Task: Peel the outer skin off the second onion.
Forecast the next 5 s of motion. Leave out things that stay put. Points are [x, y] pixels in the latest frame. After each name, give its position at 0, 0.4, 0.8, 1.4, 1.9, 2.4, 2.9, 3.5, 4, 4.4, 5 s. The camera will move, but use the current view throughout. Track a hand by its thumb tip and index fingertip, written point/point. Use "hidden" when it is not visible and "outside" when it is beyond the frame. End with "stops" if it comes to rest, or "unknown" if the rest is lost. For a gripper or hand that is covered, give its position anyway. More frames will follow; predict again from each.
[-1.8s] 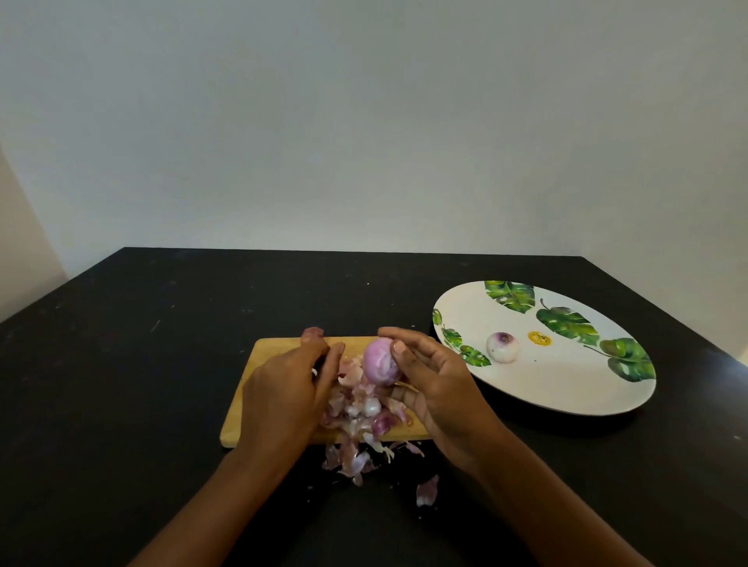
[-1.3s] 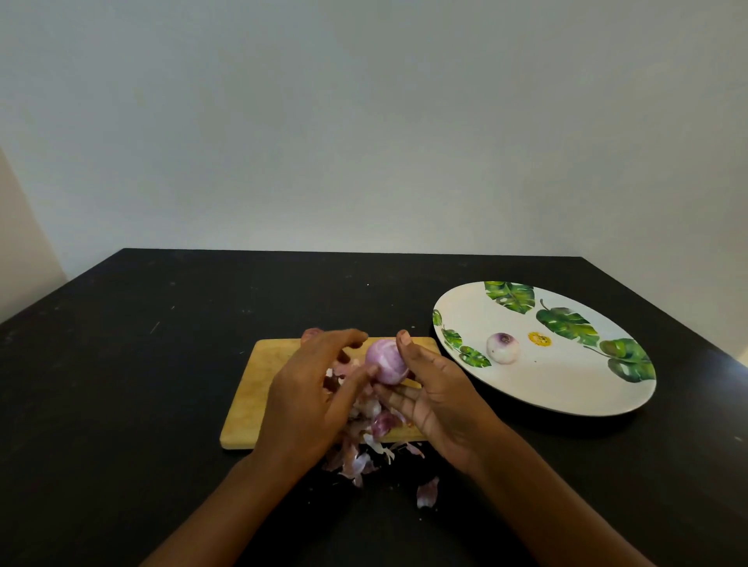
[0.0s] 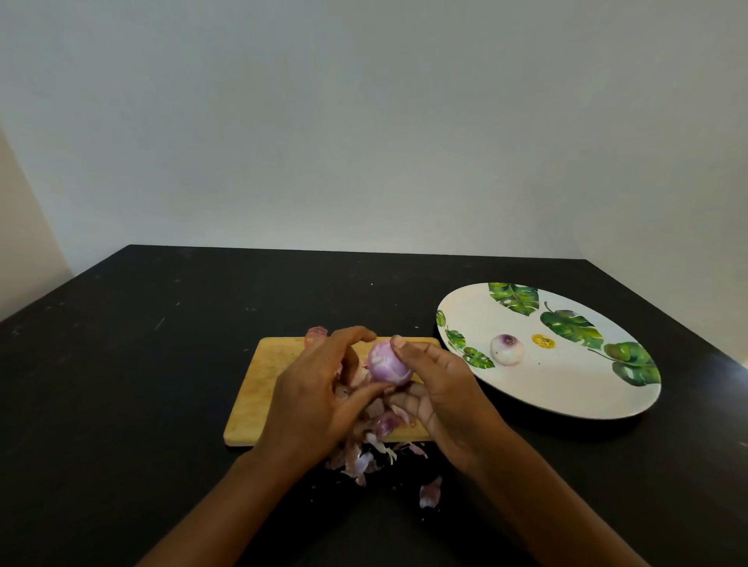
purple onion: [389, 362] [389, 366] [385, 370] [393, 360] [388, 357] [372, 366] [377, 366] stops
left hand: [391, 381]/[378, 332] [382, 376]/[375, 344] [384, 380]/[375, 355] [382, 375]/[371, 374] [350, 343]/[362, 370] [375, 356]/[365, 340] [381, 359]/[380, 332] [374, 370]/[390, 333] [379, 382]/[382, 338] [361, 357]/[375, 329] [377, 360]/[377, 331]
right hand: [391, 341]/[380, 350] [388, 343]/[378, 349] [385, 350]/[374, 354] [396, 338]/[381, 348] [396, 340]/[387, 339] [374, 354]/[356, 350] [380, 349]/[362, 345] [376, 357]/[373, 343] [365, 363]/[369, 349] [379, 349]/[371, 347] [387, 345]/[367, 349]

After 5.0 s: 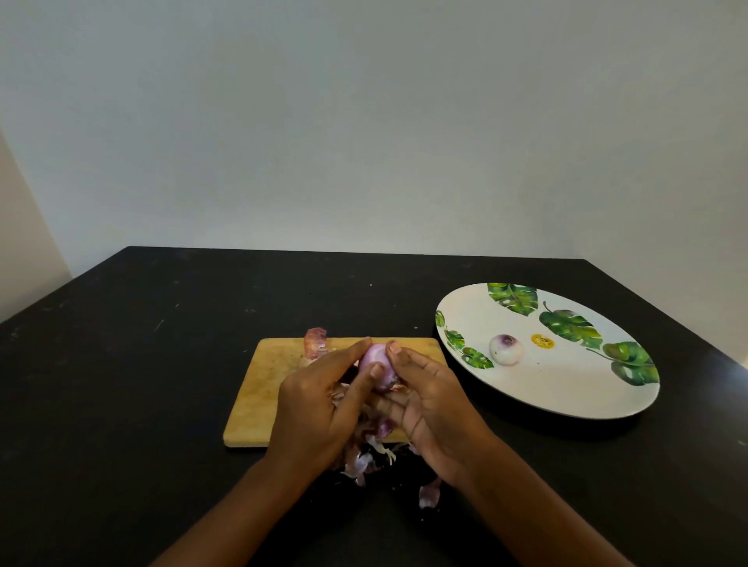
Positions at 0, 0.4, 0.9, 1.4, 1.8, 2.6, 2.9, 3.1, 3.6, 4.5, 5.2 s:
purple onion: [379, 365] [378, 369] [378, 372] [385, 368] [377, 376] [374, 380] [375, 371] [387, 359] [380, 374] [381, 374] [399, 343]
left hand: [376, 362]/[376, 333] [372, 369]/[371, 344] [374, 364]/[369, 350] [349, 348]/[362, 328] [372, 364]/[375, 348] [365, 367]/[374, 354] [348, 363]/[344, 343] [332, 348]/[348, 343] [371, 356]/[371, 339] [366, 372]/[378, 346] [329, 347]/[339, 340]
right hand: [386, 347]/[366, 351] [382, 351]/[365, 351] [383, 353]/[362, 354] [392, 346]/[373, 353] [385, 350]/[360, 357] [378, 356]/[356, 359] [382, 347]/[360, 352] [398, 339]/[382, 339] [358, 396]/[364, 351] [357, 397]/[372, 354] [393, 352]/[389, 324]

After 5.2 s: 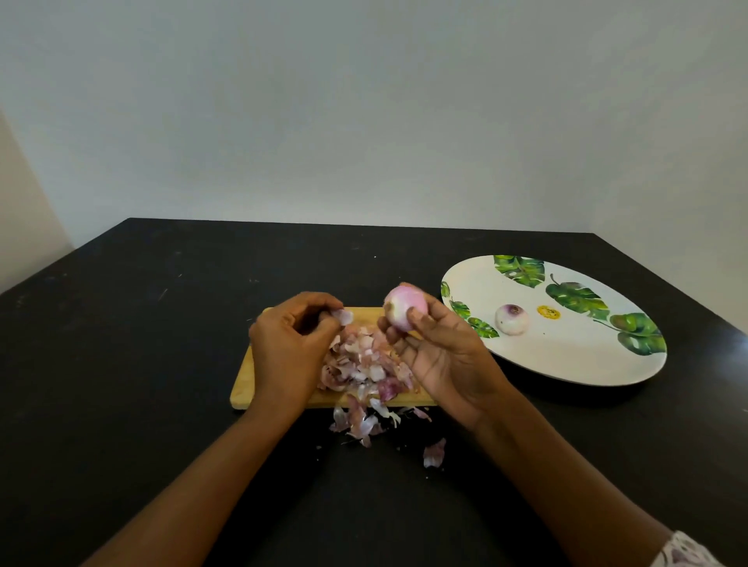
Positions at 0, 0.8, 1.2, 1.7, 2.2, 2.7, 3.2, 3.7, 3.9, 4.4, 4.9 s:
purple onion: [404, 307] [383, 340] [382, 340] [389, 333] [383, 322] [384, 334] [378, 344] [377, 334] [393, 317] [384, 326] [376, 334]
left hand: [333, 312]/[344, 303] [379, 343]/[379, 321] [376, 343]/[365, 317] [376, 330]/[380, 318] [327, 307]/[327, 309] [377, 318]/[382, 308] [380, 353]/[370, 312] [343, 331]/[347, 312] [342, 327]/[356, 310] [378, 320]/[377, 309] [375, 345]/[367, 317]
right hand: [399, 316]/[395, 289] [366, 357]/[371, 319] [367, 358]/[368, 320] [368, 351]/[377, 311] [376, 341]/[377, 295] [365, 358]/[373, 311] [363, 365]/[379, 317] [364, 361]/[387, 307] [387, 323]/[394, 295] [371, 348]/[379, 306] [370, 360]/[369, 313]

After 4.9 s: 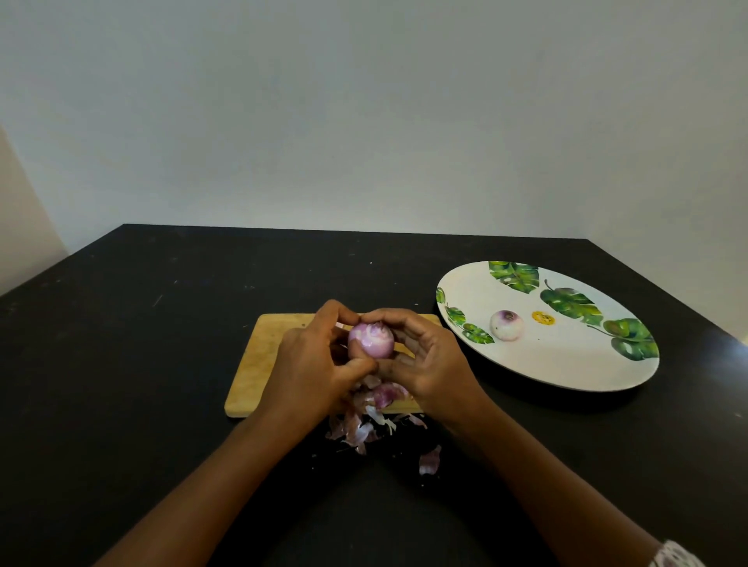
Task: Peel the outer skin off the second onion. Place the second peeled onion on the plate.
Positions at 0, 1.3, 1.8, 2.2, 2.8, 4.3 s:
purple onion: [372, 341] [385, 331] [385, 330] [411, 322] [416, 326] [550, 338]
pile of onion skins: [369, 403] [369, 403] [369, 403] [369, 403] [369, 403] [359, 378]
left hand: [371, 352]/[363, 324] [386, 343]/[365, 307] [373, 335]/[370, 313] [375, 334]/[382, 316] [365, 342]/[371, 331] [344, 450]/[380, 378]
right hand: [366, 368]/[364, 320] [390, 330]/[387, 316] [386, 326]/[393, 315] [417, 305]/[408, 312] [392, 339]/[419, 308] [406, 463]/[389, 388]

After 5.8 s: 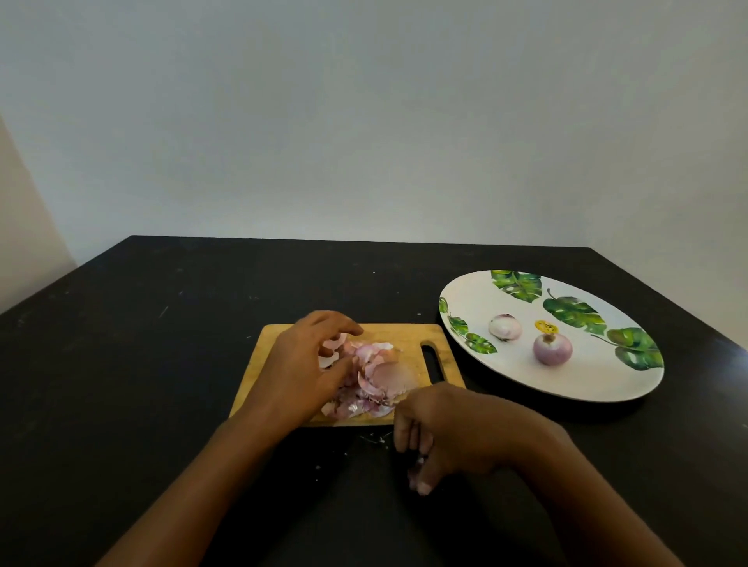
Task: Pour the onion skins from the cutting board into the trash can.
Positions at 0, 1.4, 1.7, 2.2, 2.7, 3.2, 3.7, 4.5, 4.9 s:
wooden cutting board: [349, 373] [349, 373] [349, 373] [349, 373] [350, 374] [354, 369] [355, 330] [430, 22] outside
pile of onion skins: [361, 376] [357, 375] [357, 375] [357, 375] [358, 375] [354, 370] [354, 339] [425, 43] outside
left hand: [356, 352]/[367, 328] [306, 462]/[319, 443] [321, 443]/[332, 442] [299, 342]/[300, 309] [288, 354]/[245, 349] [290, 335]/[247, 350] [270, 287]/[250, 308] outside/[266, 0] outside
right hand: [418, 483]/[392, 444] [393, 389]/[389, 386] [403, 356]/[387, 339] [433, 339]/[440, 321] [433, 358]/[450, 335] [435, 352]/[451, 352] [444, 327]/[446, 322] [524, 61]/[521, 71] outside

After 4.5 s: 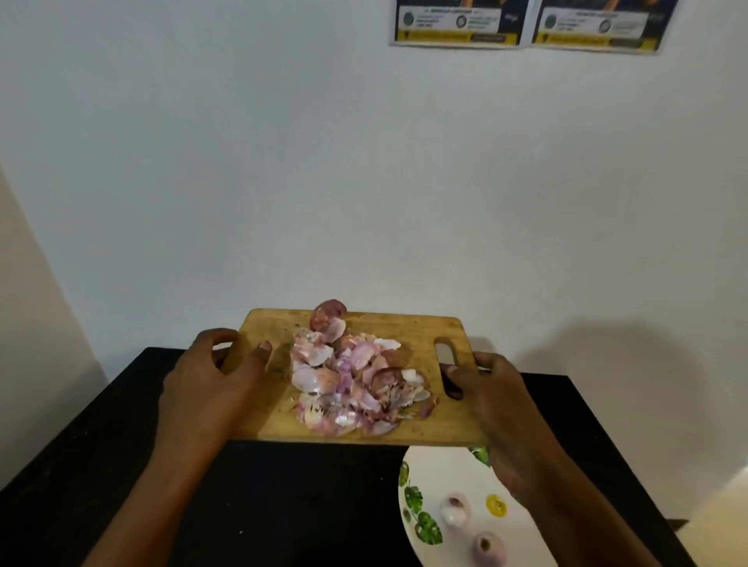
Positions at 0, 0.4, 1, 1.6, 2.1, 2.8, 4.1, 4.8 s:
wooden cutting board: [354, 376] [404, 333] [411, 322] [477, 322] [679, 346] [746, 336] outside outside
pile of onion skins: [354, 379] [403, 332] [411, 323] [470, 325] [657, 347] [721, 340] outside outside
left hand: [268, 336]/[237, 322] [315, 286]/[282, 276] [327, 281]/[298, 264] [388, 286]/[349, 268] [561, 310]/[508, 293] [662, 304]/[575, 282] outside outside/[700, 358]
right hand: [444, 368]/[448, 359] [495, 329]/[480, 326] [505, 321]/[505, 316] [557, 320]/[551, 314] [733, 338]/[712, 335] outside outside outside

